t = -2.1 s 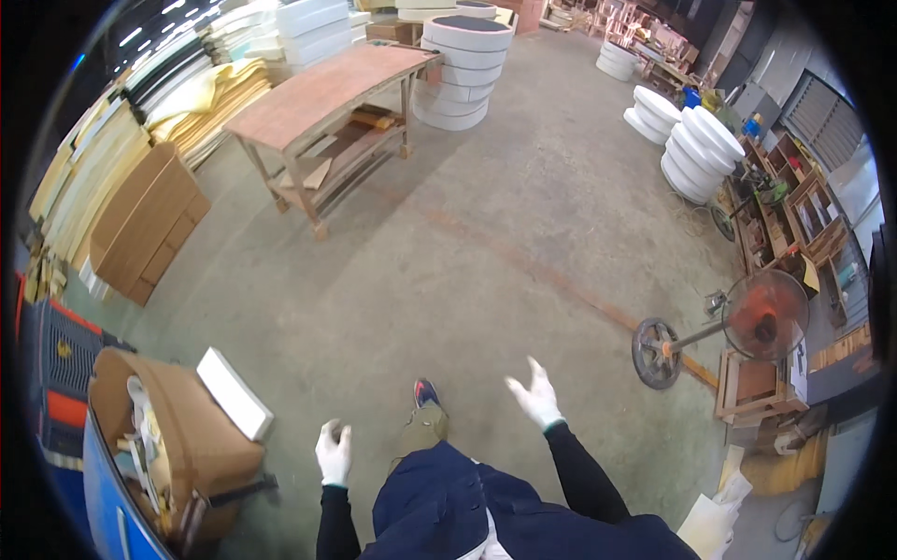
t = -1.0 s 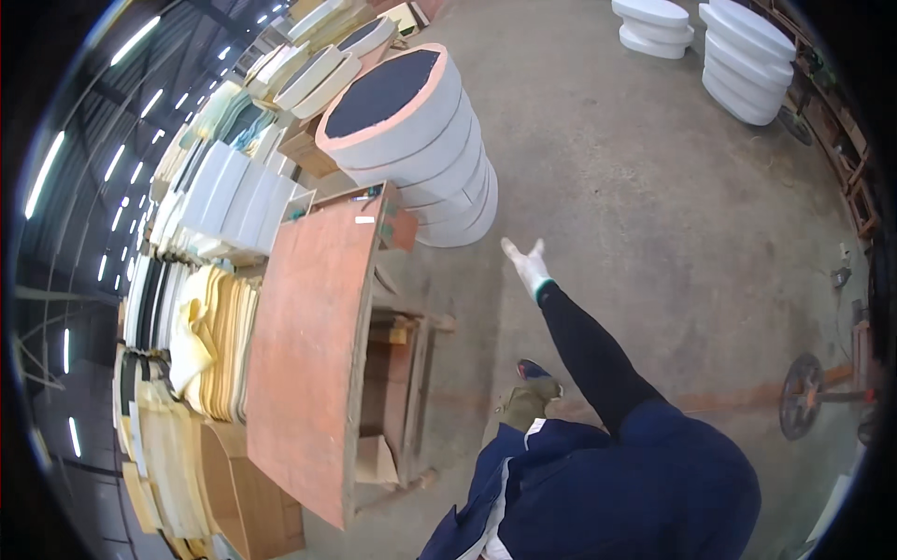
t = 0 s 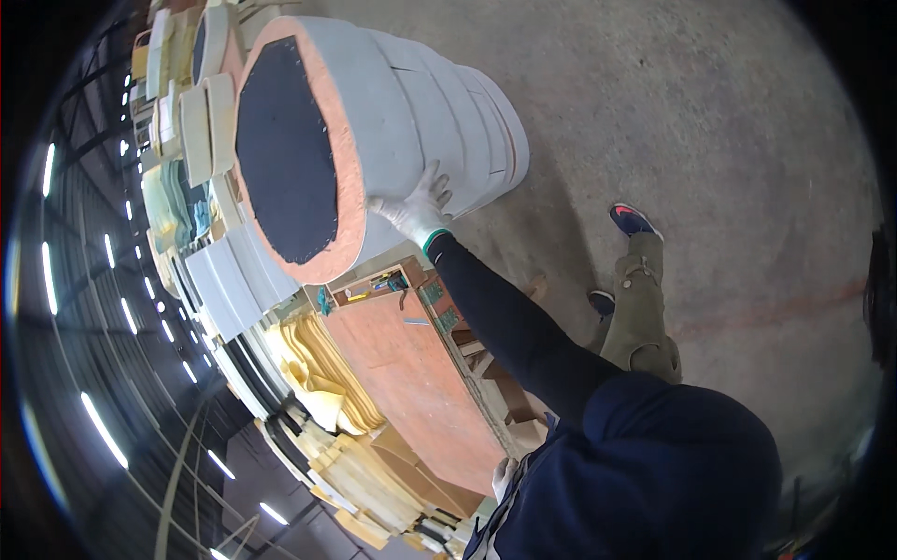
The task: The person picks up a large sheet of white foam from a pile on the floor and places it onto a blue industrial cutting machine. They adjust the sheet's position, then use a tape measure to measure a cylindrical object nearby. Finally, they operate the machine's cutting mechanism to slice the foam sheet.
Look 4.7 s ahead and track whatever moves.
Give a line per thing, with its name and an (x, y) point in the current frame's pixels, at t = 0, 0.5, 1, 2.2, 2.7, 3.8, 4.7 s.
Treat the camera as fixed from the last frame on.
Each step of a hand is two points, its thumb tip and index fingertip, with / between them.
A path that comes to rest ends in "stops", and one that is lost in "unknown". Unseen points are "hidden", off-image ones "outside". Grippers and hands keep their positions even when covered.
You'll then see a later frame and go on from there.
teal tape measure: (397, 281) (397, 281) (397, 281) (481, 284) (310, 196) (228, 255) (225, 255)
left hand: (521, 464)/(509, 457) (519, 442)/(515, 439) (527, 397)/(523, 393) (433, 349)/(431, 327) (480, 334)/(469, 311) (630, 322)/(624, 300) (629, 322)/(624, 301)
right hand: (362, 208)/(440, 162) (374, 205)/(439, 163) (400, 269)/(410, 238) (462, 345)/(417, 347) (334, 282)/(336, 272) (271, 315)/(255, 302) (265, 313)/(254, 300)

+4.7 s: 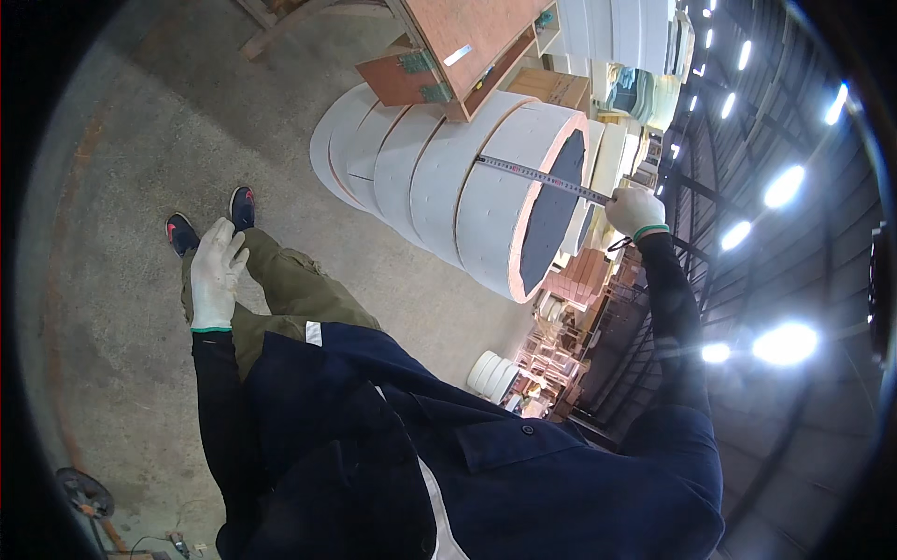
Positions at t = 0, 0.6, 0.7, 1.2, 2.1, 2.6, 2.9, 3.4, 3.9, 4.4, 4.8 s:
teal tape measure: (618, 204) (617, 205) (618, 206) (617, 207) (610, 204) (497, 65) outside hidden hidden hidden hidden
left hand: (217, 231)/(223, 221) (216, 231)/(221, 220) (216, 230)/(221, 220) (217, 228)/(220, 220) (198, 233)/(202, 224) (81, 263)/(81, 265) (127, 340)/(124, 343) (34, 291)/(34, 295) unknown
right hand: (616, 203)/(617, 205) (615, 203)/(617, 205) (614, 203)/(617, 205) (616, 205)/(617, 206) (608, 203)/(609, 204) (485, 43)/(512, 47) outside unknown

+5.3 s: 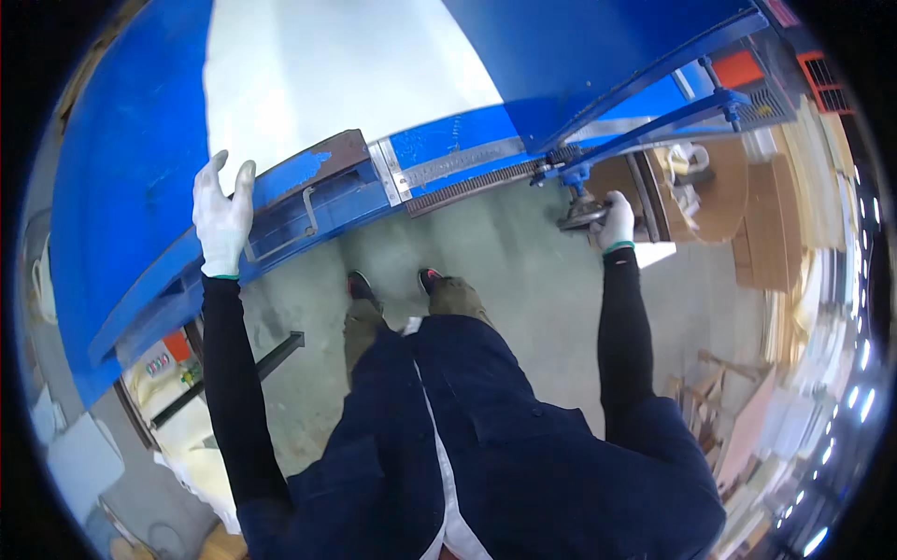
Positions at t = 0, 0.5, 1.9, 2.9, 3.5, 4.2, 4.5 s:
white foam sheet: (336, 70) (336, 70) (336, 70) (303, 45) (308, 41) (301, 42) (292, 46)
metal handwheel: (586, 217) (555, 226) (571, 247) stops
blue upright guide fence: (617, 56) (581, 75) outside stops
blue sliding cutting table: (280, 119) (280, 119) (280, 119) (246, 63) (256, 54) (242, 62) (217, 68)
left hand: (252, 164)/(225, 153) (276, 167)/(261, 159) (272, 175)/(260, 163) (307, 97)/(289, 79) (309, 91)/(291, 75) stops
right hand: (614, 192)/(611, 201) (574, 217)/(566, 223) (292, 160)/(298, 154) (287, 153)/(303, 158) (287, 144)/(302, 147) (292, 143)/(303, 144) (296, 144)/(306, 144)

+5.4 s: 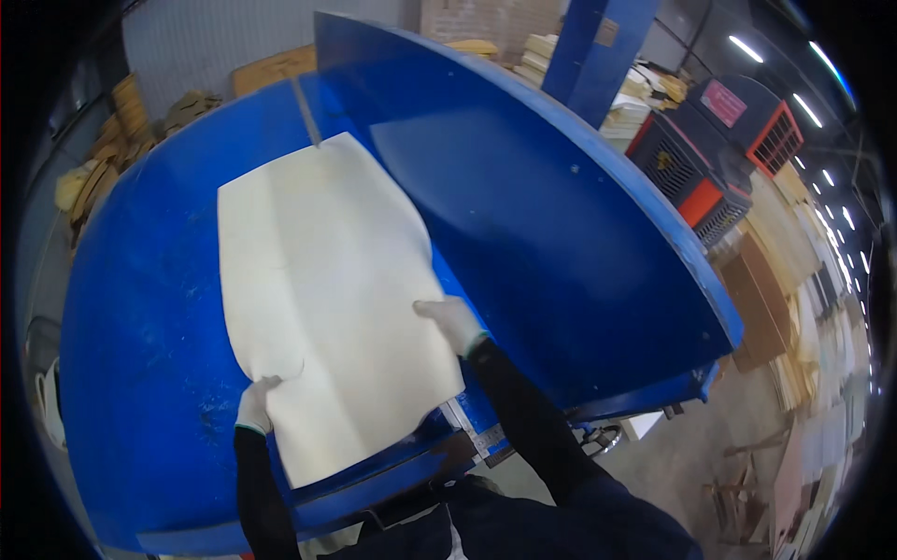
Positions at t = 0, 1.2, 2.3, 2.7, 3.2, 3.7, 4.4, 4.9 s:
white foam sheet: (336, 301) (382, 470) (395, 486) (375, 481) (384, 492) outside (234, 162) (349, 350)
left hand: (284, 388)/(288, 385) (264, 516)/(258, 505) (262, 497)/(252, 497) (261, 486)/(243, 481) (260, 495)/(249, 491) outside/(215, 559) unknown
right hand: (418, 303)/(418, 307) (487, 465)/(483, 442) (473, 444)/(470, 419) (468, 433)/(466, 406) (471, 437)/(468, 411) (641, 497)/(644, 458) outside (477, 260)/(513, 234)

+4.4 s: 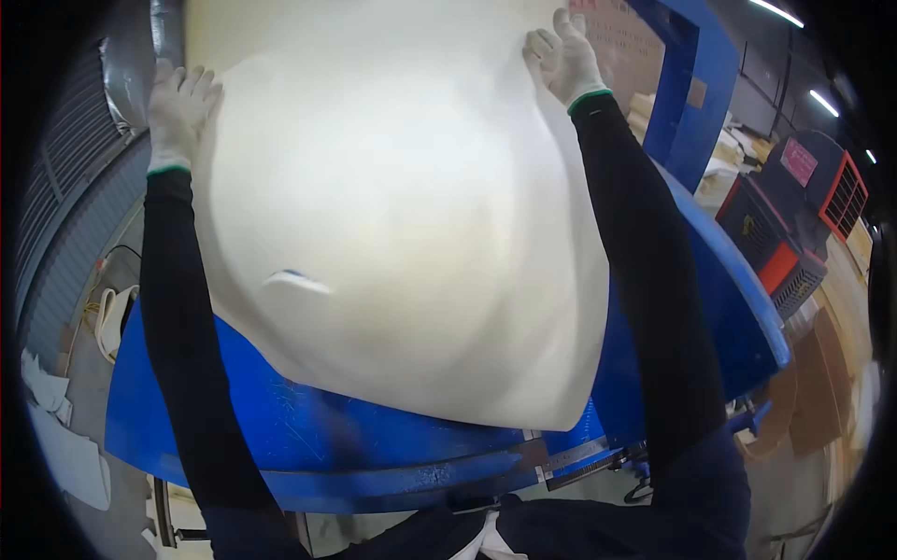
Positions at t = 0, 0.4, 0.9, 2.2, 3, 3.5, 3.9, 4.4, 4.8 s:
white foam sheet: (399, 196) (446, 357) (454, 360) (437, 248) (443, 318) (443, 318) (461, 326) (453, 311) (455, 309)
blue sliding cutting table: (322, 434) (322, 434) (322, 434) (322, 434) (322, 434) (322, 434) (322, 434) (423, 313) (418, 313)
left hand: (157, 78)/(182, 70) (314, 329)/(280, 332) (311, 385)/(316, 383) (272, 283)/(281, 283) (334, 337)/(328, 333) (328, 330)/(323, 325) (334, 327)/(330, 327) (427, 316)/(406, 297) (450, 309)/(429, 289)
right hand: (550, 24)/(556, 10) (555, 296)/(581, 278) (586, 420)/(563, 413) (558, 223)/(558, 237) (554, 340)/(558, 325) (547, 352)/(553, 345) (546, 402)/(554, 381) (516, 452)/(522, 429) (494, 452)/(509, 454)

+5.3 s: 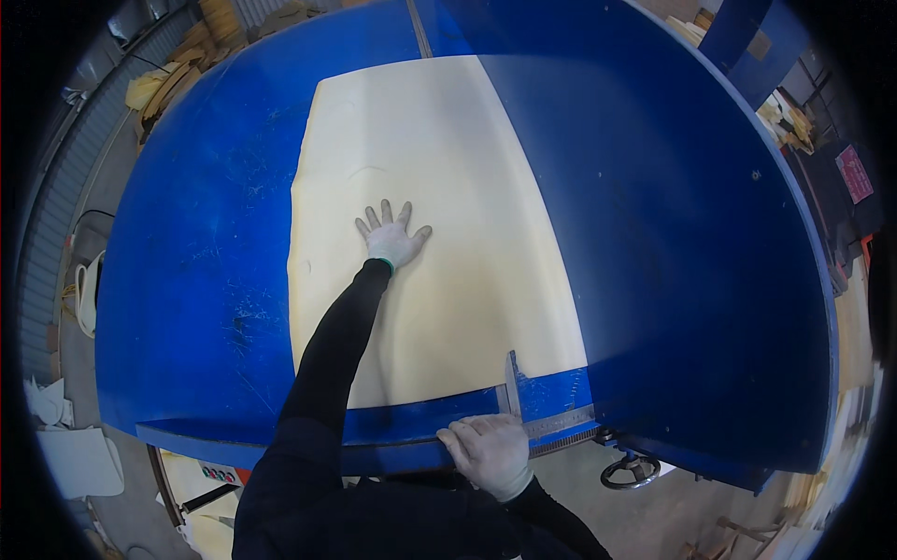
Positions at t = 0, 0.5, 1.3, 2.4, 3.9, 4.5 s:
white foam sheet: (428, 227) (432, 225) (432, 232) (420, 243) (367, 305) (365, 286)
blue sliding cutting table: (364, 245) (372, 241) (369, 255) (307, 309) stops
left hand: (429, 230)/(406, 203) (433, 228)/(409, 201) (431, 234)/(410, 206) (329, 265)/(335, 267) (264, 383)/(256, 386) (280, 391)/(265, 397)
right hand: (448, 435)/(458, 432) (450, 433)/(460, 433) (448, 438)/(460, 440) (508, 305)/(505, 282) (532, 343)/(547, 332) (534, 353)/(551, 347)

